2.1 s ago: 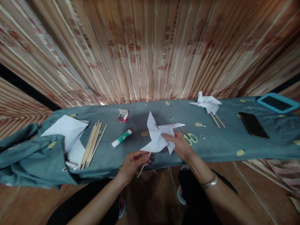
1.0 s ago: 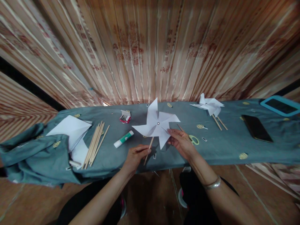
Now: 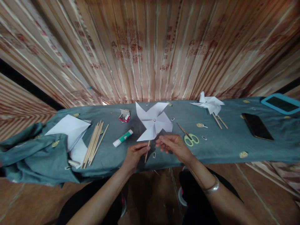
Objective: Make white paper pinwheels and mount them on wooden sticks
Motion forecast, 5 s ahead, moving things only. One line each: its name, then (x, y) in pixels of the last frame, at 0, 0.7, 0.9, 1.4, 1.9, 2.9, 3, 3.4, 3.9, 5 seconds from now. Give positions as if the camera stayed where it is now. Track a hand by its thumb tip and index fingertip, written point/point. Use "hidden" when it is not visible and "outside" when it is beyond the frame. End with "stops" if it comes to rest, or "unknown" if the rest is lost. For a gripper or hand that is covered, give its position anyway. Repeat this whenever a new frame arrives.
right hand: (159, 137)/(156, 143) (169, 130)/(171, 132) (166, 132)/(168, 134) (156, 139)/(159, 141) (151, 140)/(152, 142) (164, 130)/(165, 130) (164, 130)/(164, 131) (159, 133)/(161, 136) (155, 136)/(157, 139) (174, 125)/(174, 131)

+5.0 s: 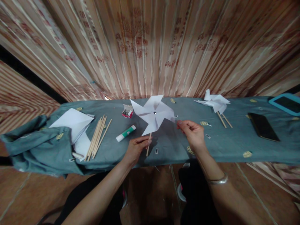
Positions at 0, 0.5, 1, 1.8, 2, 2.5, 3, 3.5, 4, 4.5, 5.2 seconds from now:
white paper pinwheel on a wooden stick: (155, 114) (157, 116) (157, 115) (155, 114) (154, 113) (154, 114) (155, 114) (157, 115) (158, 113) (157, 109) (158, 107)
left hand: (153, 141)/(152, 138) (155, 143)/(155, 141) (155, 143)/(154, 140) (154, 141)/(152, 138) (154, 140)/(152, 138) (153, 140)/(152, 137) (154, 141)/(153, 138) (155, 141)/(154, 138) (156, 140)/(156, 139) (158, 135)/(157, 133) (162, 132)/(161, 130)
right hand: (178, 121)/(178, 127) (180, 120)/(178, 120) (177, 123)/(176, 125) (170, 128)/(170, 131) (168, 128)/(168, 132) (161, 133)/(163, 138) (156, 135)/(156, 140) (153, 135)/(152, 138) (153, 134)/(153, 139) (157, 135)/(158, 141) (156, 142)/(156, 144)

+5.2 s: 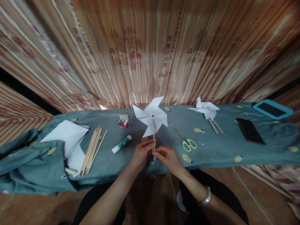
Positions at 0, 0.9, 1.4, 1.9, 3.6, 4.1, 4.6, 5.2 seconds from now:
white paper pinwheel on a wooden stick: (153, 117) (191, 104) (194, 108) (193, 109) stops
square white paper sheet: (66, 133) (66, 133) (66, 133) (66, 133) (63, 140) (66, 139) (66, 132) (144, 153)
right hand: (153, 153)/(153, 155) (194, 129)/(197, 135) (196, 128)/(199, 133) (197, 128)/(202, 132) (83, 135)/(89, 134) (90, 132)/(91, 133) (95, 122)/(96, 126) (166, 151)/(170, 153)

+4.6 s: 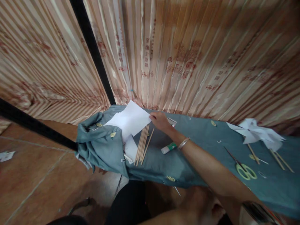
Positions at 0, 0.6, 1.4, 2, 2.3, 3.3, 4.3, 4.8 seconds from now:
square white paper sheet: (133, 120) (220, 163) (218, 159) (205, 155) (205, 154) (204, 155) (212, 161) (211, 161)
left hand: (223, 209)/(231, 208) (198, 181)/(204, 170) (196, 163)/(196, 153) (199, 183)/(202, 166) (200, 183)/(201, 165) (201, 185)/(198, 165) (180, 186)/(186, 168) (180, 183)/(185, 167)
right hand: (151, 117)/(150, 121) (231, 168)/(227, 171) (215, 159)/(210, 159) (207, 154)/(203, 154) (207, 153)/(203, 154) (205, 154)/(203, 152) (224, 166)/(223, 156) (211, 164)/(208, 157)

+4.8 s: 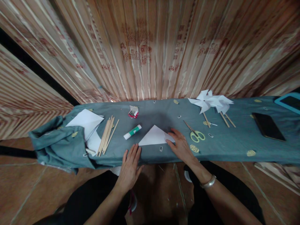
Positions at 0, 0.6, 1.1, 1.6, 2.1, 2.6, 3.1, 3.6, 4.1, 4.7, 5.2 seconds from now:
square white paper sheet: (156, 137) (169, 129) (162, 138) (159, 144) (157, 144) stops
left hand: (141, 163)/(142, 148) (155, 151)/(156, 138) (157, 147)/(162, 145) (154, 156)/(159, 153) (150, 149)/(152, 149) (150, 149)/(151, 143) (148, 149)/(151, 145) (148, 148)/(151, 146) (148, 149)/(150, 149) (149, 149)/(151, 148) (148, 148)/(150, 147)
right hand: (167, 140)/(167, 134) (172, 141)/(170, 142) (177, 151)/(166, 143) (173, 150)/(169, 152) (166, 141)/(166, 144) (164, 140)/(166, 142) (164, 140)/(166, 142) (164, 139)/(166, 141) (164, 139)/(165, 139) (166, 144)/(165, 142) (168, 153)/(159, 150)

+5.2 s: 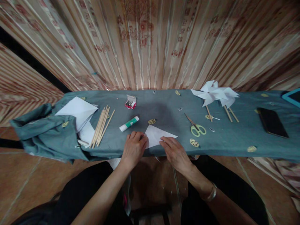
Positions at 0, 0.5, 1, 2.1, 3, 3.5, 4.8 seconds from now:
square white paper sheet: (153, 136) (154, 135) (156, 133) (156, 134) (156, 145) (154, 137) (138, 139)
left hand: (145, 141)/(147, 139) (153, 150)/(157, 145) (150, 144)/(153, 141) (136, 148)/(137, 136) (151, 147)/(149, 152) (147, 137)/(146, 138) (130, 136)/(133, 136)
right hand: (166, 147)/(157, 143) (167, 149)/(158, 143) (166, 147)/(159, 142) (164, 139)/(166, 129) (169, 140)/(166, 140) (159, 132)/(158, 131) (144, 126)/(145, 130)

